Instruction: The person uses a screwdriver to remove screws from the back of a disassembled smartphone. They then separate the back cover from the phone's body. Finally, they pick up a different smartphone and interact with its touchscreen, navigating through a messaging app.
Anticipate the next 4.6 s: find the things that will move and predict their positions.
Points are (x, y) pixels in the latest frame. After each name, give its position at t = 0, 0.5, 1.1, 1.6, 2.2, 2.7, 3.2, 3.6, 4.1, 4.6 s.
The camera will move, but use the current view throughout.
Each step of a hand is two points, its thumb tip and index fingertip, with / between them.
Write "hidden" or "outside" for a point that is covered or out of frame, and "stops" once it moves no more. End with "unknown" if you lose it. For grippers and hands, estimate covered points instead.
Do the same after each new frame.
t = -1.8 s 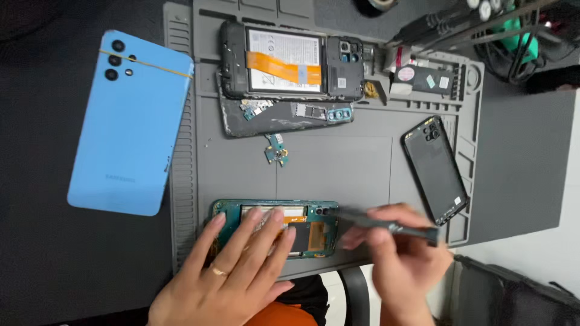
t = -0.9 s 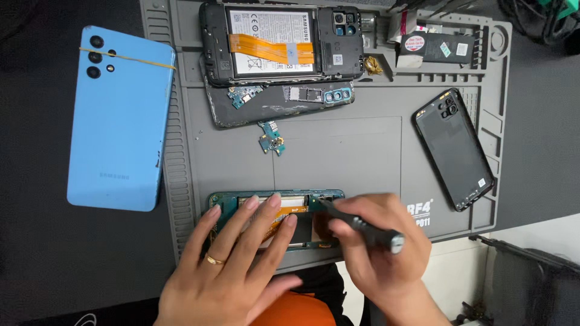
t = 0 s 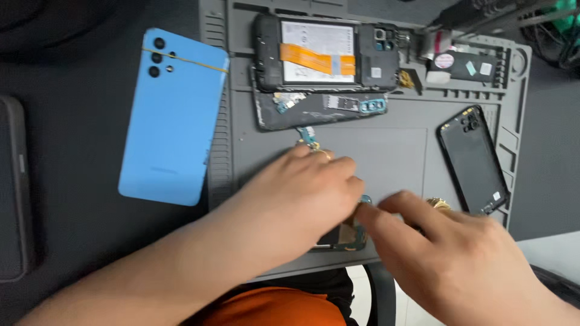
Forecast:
precision screwdriver: (435, 219) (452, 215) (442, 213) (449, 199) (436, 195) (427, 208) (424, 213) (402, 238) (401, 238) hidden
opened teal smartphone: (326, 235) (359, 227) (322, 215) (331, 208) (339, 221) (320, 216) (319, 211) (320, 215) (319, 215) (315, 217)
left hand: (324, 197)/(336, 210) (332, 180)/(336, 212) (311, 193)/(327, 192) (311, 181)/(324, 185) (348, 181)/(333, 183) (288, 161)/(305, 142) (345, 235)/(348, 207) (343, 236)/(341, 208) (342, 236)/(343, 212) (335, 225)/(334, 214)
right hand: (397, 219)/(370, 213) (437, 215)/(451, 213) (444, 215)/(450, 213) (444, 199)/(448, 192) (432, 194)/(437, 186) (426, 204)/(426, 211) (426, 209)/(430, 214) (400, 236)/(395, 238) (399, 233)/(396, 240) (362, 233)/(382, 222)

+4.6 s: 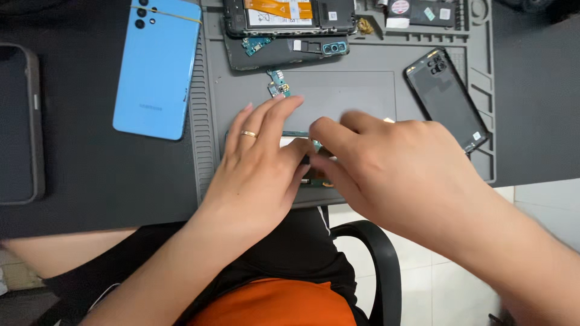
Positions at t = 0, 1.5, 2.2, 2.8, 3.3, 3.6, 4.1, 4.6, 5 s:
precision screwdriver: hidden (372, 181) (364, 178) (358, 175) (369, 184) (365, 186) stops
left hand: (303, 161)/(302, 153) (274, 103)/(261, 106) (316, 164)/(318, 154) (327, 157)/(328, 173) (351, 160)/(339, 173) (353, 176)/(349, 153) (283, 108)/(276, 117) (246, 88)/(249, 102) (314, 165)/(316, 161)
right hand: (322, 157)/(338, 144) (372, 183)/(374, 181) (378, 176)/(368, 173) (387, 179)/(369, 182) (380, 192)/(381, 189) (375, 191)/(380, 193) (372, 194)/(373, 191) (386, 210)/(352, 192) (388, 209)/(355, 195)

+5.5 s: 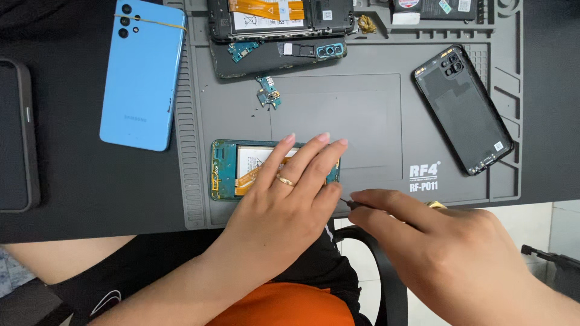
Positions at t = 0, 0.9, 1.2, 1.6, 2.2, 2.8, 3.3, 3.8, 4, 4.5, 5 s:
precision screwdriver: (360, 207) (424, 182) (395, 170) (372, 155) (389, 155) (391, 153) (321, 195) (319, 200) (314, 198) (305, 203) (311, 201)
left hand: (329, 184)/(321, 199) (351, 199)/(355, 171) (285, 120)/(264, 136) (231, 108)/(228, 112) (298, 136)/(314, 144) (249, 102)/(239, 100) (270, 195)/(273, 180) (273, 198)/(283, 186) (267, 199)/(281, 187) (263, 199)/(277, 186) (262, 190)/(280, 185)
right hand: (392, 217)/(361, 217) (419, 186)/(414, 185) (387, 174)/(386, 171) (365, 158)/(366, 151) (381, 157)/(381, 159) (383, 155)/(386, 158) (324, 203)/(327, 194) (325, 204)/(329, 202) (311, 202)/(335, 205) (320, 211)/(304, 180) (361, 214)/(319, 210)

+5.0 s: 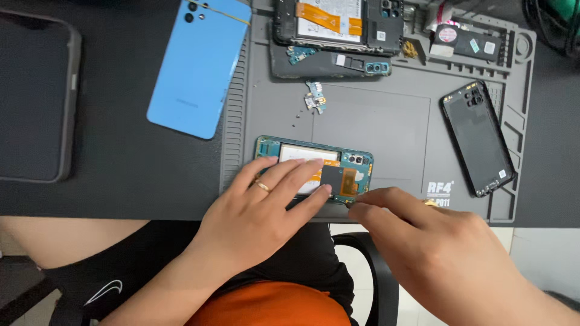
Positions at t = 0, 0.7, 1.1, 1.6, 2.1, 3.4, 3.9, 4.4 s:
precision screwdriver: (352, 206) (409, 207) (474, 193) (444, 167) (448, 166) (402, 190) (399, 189) (389, 192)
left hand: (307, 190)/(325, 187) (360, 203)/(357, 178) (357, 188)/(350, 177) (303, 77)/(292, 91) (343, 199)/(333, 159) (349, 210)/(344, 184) (354, 213)/(340, 187) (354, 212)/(338, 191)
right hand: (399, 222)/(361, 215) (409, 212)/(403, 206) (467, 193)/(485, 190) (439, 164)/(449, 163) (443, 162)/(449, 163) (393, 191)/(396, 181) (386, 189)/(388, 178) (373, 189)/(374, 180)

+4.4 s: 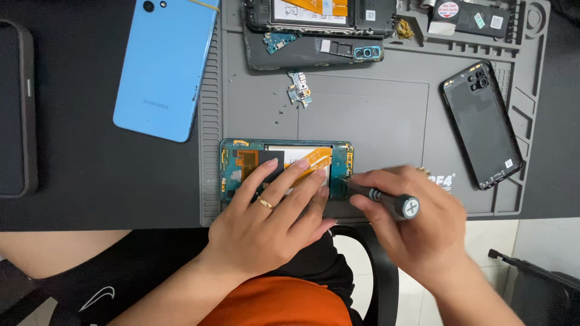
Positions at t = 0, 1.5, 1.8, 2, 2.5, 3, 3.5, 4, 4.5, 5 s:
precision screwdriver: (376, 195) (349, 204) (362, 203) (350, 208) (350, 214) (350, 220) (346, 216) (342, 212) (368, 195) (366, 193)
left hand: (339, 217)/(322, 194) (328, 187)/(324, 192) (328, 162)/(316, 184) (348, 170)/(331, 171) (283, 98)/(276, 115) (250, 82)/(237, 101) (320, 194)/(320, 185) (326, 196)/(322, 198) (343, 195)/(342, 168) (298, 157)/(287, 154)
right hand: (359, 191)/(360, 182) (360, 218)/(362, 207) (373, 210)/(375, 206) (361, 217)/(363, 212) (329, 261)/(354, 233) (328, 278)/(324, 214) (366, 218)/(346, 215) (374, 219)/(363, 227) (371, 202)/(376, 191) (371, 201)/(376, 190)

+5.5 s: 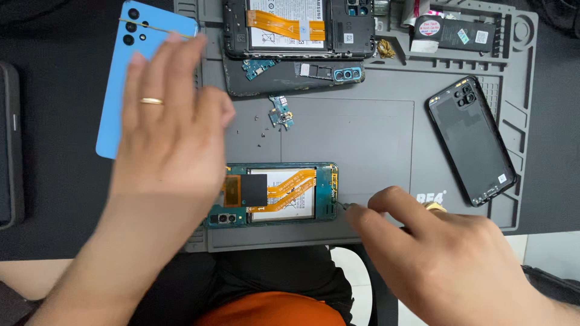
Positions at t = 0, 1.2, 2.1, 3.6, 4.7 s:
precision screwdriver: (347, 207) (354, 205) (395, 209) hidden hidden
left hand: (213, 112)/(210, 118) (325, 193)/(325, 196) (310, 179)/(318, 182) (281, 216)/(244, 133) (323, 221)/(311, 182)
right hand: (395, 220)/(364, 217) (403, 214)/(365, 217) (396, 214)/(396, 210) (350, 194)/(365, 209) (370, 203)/(348, 194)

